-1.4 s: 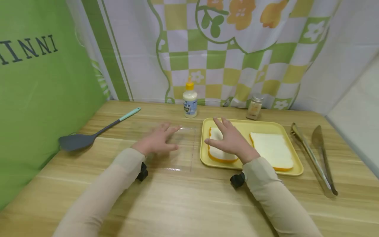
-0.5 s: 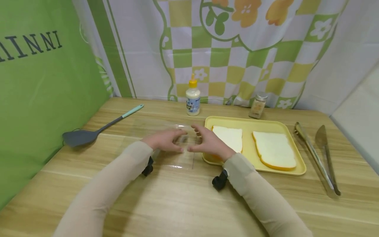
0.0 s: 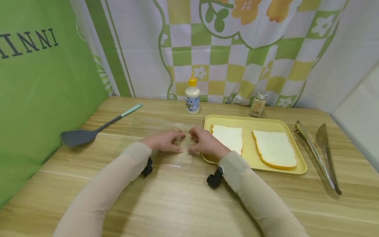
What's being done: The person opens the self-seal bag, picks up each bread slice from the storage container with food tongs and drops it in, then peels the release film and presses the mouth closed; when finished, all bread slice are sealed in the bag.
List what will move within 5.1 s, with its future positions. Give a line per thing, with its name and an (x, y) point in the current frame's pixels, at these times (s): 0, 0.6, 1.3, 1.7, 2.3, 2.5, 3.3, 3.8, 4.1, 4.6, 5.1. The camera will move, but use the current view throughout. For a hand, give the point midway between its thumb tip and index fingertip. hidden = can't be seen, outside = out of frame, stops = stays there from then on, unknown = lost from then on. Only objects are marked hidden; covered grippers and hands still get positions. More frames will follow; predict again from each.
left hand: (187, 142) (185, 143) (178, 144) (179, 144) (177, 133) stops
right hand: (191, 141) (192, 143) (192, 143) (192, 143) (192, 143) (192, 143) (204, 132) (277, 132) (321, 140) (330, 151) (325, 151)

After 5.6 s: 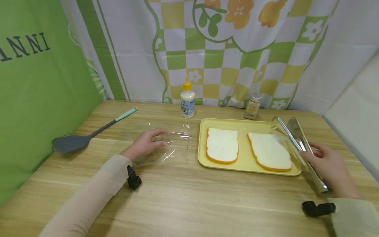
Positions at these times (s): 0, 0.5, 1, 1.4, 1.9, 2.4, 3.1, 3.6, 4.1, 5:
white bread slice: (222, 145) (222, 145) (222, 145) (222, 145) (219, 143) (213, 138) (209, 138) (205, 137) (207, 136) (222, 133)
metal food tongs: (301, 152) (281, 153) (270, 155) (264, 154) (260, 150) (253, 144) (237, 152) (230, 159) (224, 168) (258, 147)
right hand: (304, 146) (283, 145) (270, 148) (264, 147) (260, 142) (253, 140) (240, 146) (232, 154) (224, 163) (258, 150)

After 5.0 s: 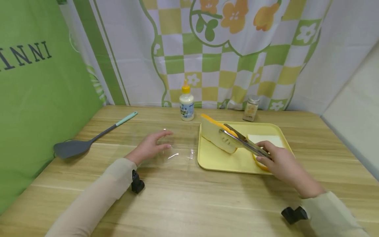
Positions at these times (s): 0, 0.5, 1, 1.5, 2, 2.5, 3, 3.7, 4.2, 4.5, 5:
clear plastic self-seal bag: (158, 147) (158, 147) (158, 146) (158, 147) (159, 146) (159, 145) (160, 145) (162, 145) (165, 145) (166, 145) (166, 142)
white bread slice: (220, 134) (222, 132) (213, 138) (203, 152) (191, 151) (185, 146) (183, 145) (177, 140) (170, 139) (164, 137) (171, 134)
metal food tongs: (256, 148) (259, 149) (255, 151) (243, 158) (231, 155) (222, 152) (218, 151) (208, 150) (202, 150) stops
left hand: (175, 139) (177, 138) (178, 139) (179, 139) (184, 140) (184, 139) (186, 140) (187, 140) (192, 136) (196, 136) (179, 134)
right hand: (256, 151) (258, 148) (258, 153) (246, 160) (234, 157) (224, 153) (221, 153) (212, 152) (206, 153) stops

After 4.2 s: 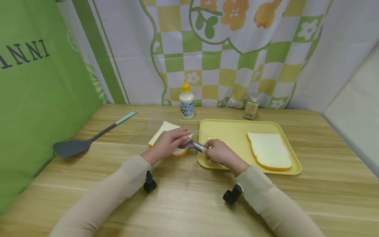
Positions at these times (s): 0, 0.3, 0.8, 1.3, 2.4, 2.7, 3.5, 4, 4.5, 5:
white bread slice: (170, 138) (164, 136) (171, 133) (164, 133) (160, 142) stops
white bread slice: (269, 151) (269, 151) (269, 151) (269, 151) (269, 151) (269, 151) (269, 151) (269, 151) (269, 151) (260, 145)
metal food tongs: (202, 149) (199, 149) (201, 147) (196, 147) (195, 146) (203, 145) (274, 148) (311, 154) (303, 153) (300, 147)
left hand: (192, 135) (196, 135) (179, 133) (183, 131) (179, 129) stops
right hand: (206, 151) (201, 150) (203, 151) (197, 149) (196, 150) (205, 149) (274, 147) (311, 154) (301, 158) (300, 149)

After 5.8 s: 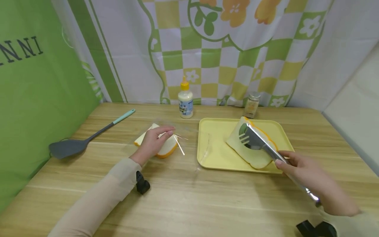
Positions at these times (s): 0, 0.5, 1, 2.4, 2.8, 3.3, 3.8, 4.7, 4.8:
white bread slice: (252, 143) (253, 144) (239, 144) (199, 156) (192, 151) (183, 149) (175, 147) (168, 146) (168, 146)
metal food tongs: (276, 157) (276, 163) (267, 163) (227, 165) (220, 159) (208, 154) (200, 152) (191, 151) (191, 151)
left hand: (177, 130) (178, 130) (178, 130) (179, 131) (181, 131) (183, 130) (185, 131) (191, 137) (192, 143)
right hand: (277, 157) (277, 165) (267, 164) (228, 167) (222, 162) (210, 156) (199, 153) (191, 151) (191, 151)

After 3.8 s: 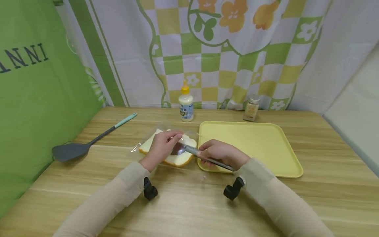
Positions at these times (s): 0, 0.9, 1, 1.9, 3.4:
white bread slice: (175, 149) (169, 149) stops
metal food tongs: (200, 155) (192, 153) (192, 153) (199, 152) (244, 153)
left hand: (185, 134) (191, 139) (192, 145) (188, 148) (183, 140)
right hand: (200, 156) (191, 154) (191, 154) (199, 154) (244, 156)

